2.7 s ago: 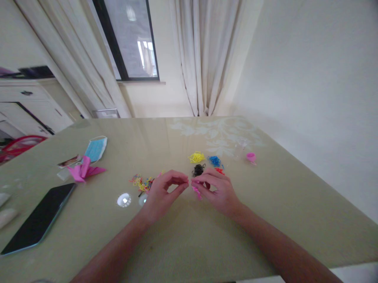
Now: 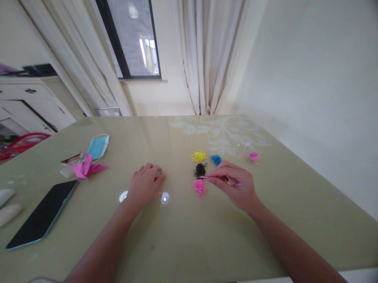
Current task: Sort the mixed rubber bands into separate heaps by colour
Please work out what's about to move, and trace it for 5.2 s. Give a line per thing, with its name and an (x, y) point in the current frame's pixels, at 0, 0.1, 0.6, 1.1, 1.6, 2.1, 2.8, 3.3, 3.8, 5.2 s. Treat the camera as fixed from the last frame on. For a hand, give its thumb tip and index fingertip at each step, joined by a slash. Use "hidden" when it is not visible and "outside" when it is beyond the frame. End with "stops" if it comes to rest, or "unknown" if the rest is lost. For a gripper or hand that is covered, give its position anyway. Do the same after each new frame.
pink rubber band: (203, 178) (203, 178) (199, 185) (198, 184) hidden hidden hidden hidden hidden hidden
yellow rubber band: hidden hidden hidden hidden hidden (190, 181) (193, 186) (193, 184) (199, 156) hidden
left hand: (162, 173)/(160, 174) (162, 174)/(161, 175) (166, 172)/(166, 171) (164, 172)/(165, 175) (168, 166)/(169, 168) (188, 182)/(187, 180) (191, 187)/(193, 185) (189, 184)/(192, 185) (164, 173)/(166, 173) (185, 175)/(184, 174)
right hand: (209, 178)/(207, 178) (208, 177)/(205, 176) (200, 184)/(196, 186) (200, 184)/(197, 185) (200, 181)/(198, 183) (195, 183)/(194, 184) (196, 184)/(194, 185) (197, 183)/(195, 185) (202, 157)/(199, 158) (186, 185)/(188, 180)

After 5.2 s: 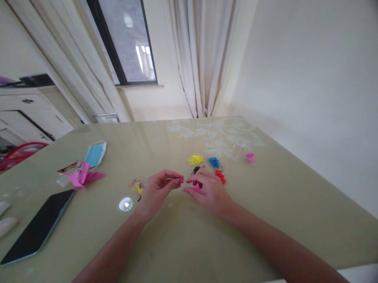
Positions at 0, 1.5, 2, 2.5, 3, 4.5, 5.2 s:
pink rubber band: (181, 181) (198, 183) (197, 189) hidden hidden hidden hidden
red rubber band: hidden hidden (173, 176) (187, 186) (189, 187) (222, 176) (222, 177)
left hand: (183, 179)/(181, 178) (162, 179)/(165, 182) (174, 175)/(175, 174) (187, 185)/(186, 182) (189, 190)/(188, 184) (160, 179)/(161, 178) (161, 178)/(165, 173)
right hand: (184, 189)/(186, 183) (197, 184)/(199, 186) (197, 188)/(199, 191) (188, 189)/(189, 187) (189, 187)/(188, 188) (224, 178)/(224, 180) (226, 177)/(224, 179)

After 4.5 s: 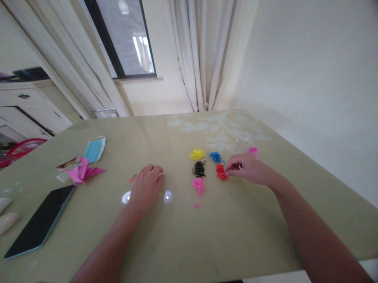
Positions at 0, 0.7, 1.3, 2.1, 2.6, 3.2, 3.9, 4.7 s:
yellow rubber band: hidden hidden (179, 175) (191, 182) (195, 181) (203, 160) (203, 159) hidden
pink rubber band: hidden hidden hidden hidden hidden hidden (172, 166) (198, 180)
left hand: (161, 174)/(162, 173) (162, 174)/(166, 168) (178, 176)/(178, 173) (188, 185)/(191, 179) (177, 179)/(178, 174) (160, 174)/(165, 177) (172, 168)/(174, 167) (169, 167)/(170, 171)
right hand: (226, 172)/(226, 175) (227, 172)/(226, 174) (204, 175)/(206, 176) (192, 183)/(192, 185) (199, 180)/(197, 181) (205, 160)/(206, 161) (205, 159)/(202, 159) (198, 177)/(196, 181)

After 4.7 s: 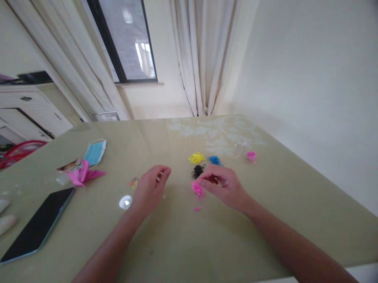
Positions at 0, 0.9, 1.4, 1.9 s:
pink rubber band: (197, 183) (197, 191) hidden hidden
black rubber band: hidden hidden (180, 183) (191, 190)
left hand: (169, 170)/(170, 174) (160, 173)/(160, 176) (180, 180)/(179, 179) (190, 189)/(190, 190)
right hand: (198, 181)/(195, 184) (197, 198)/(198, 200) (198, 201)/(201, 205) (193, 192)/(192, 194)

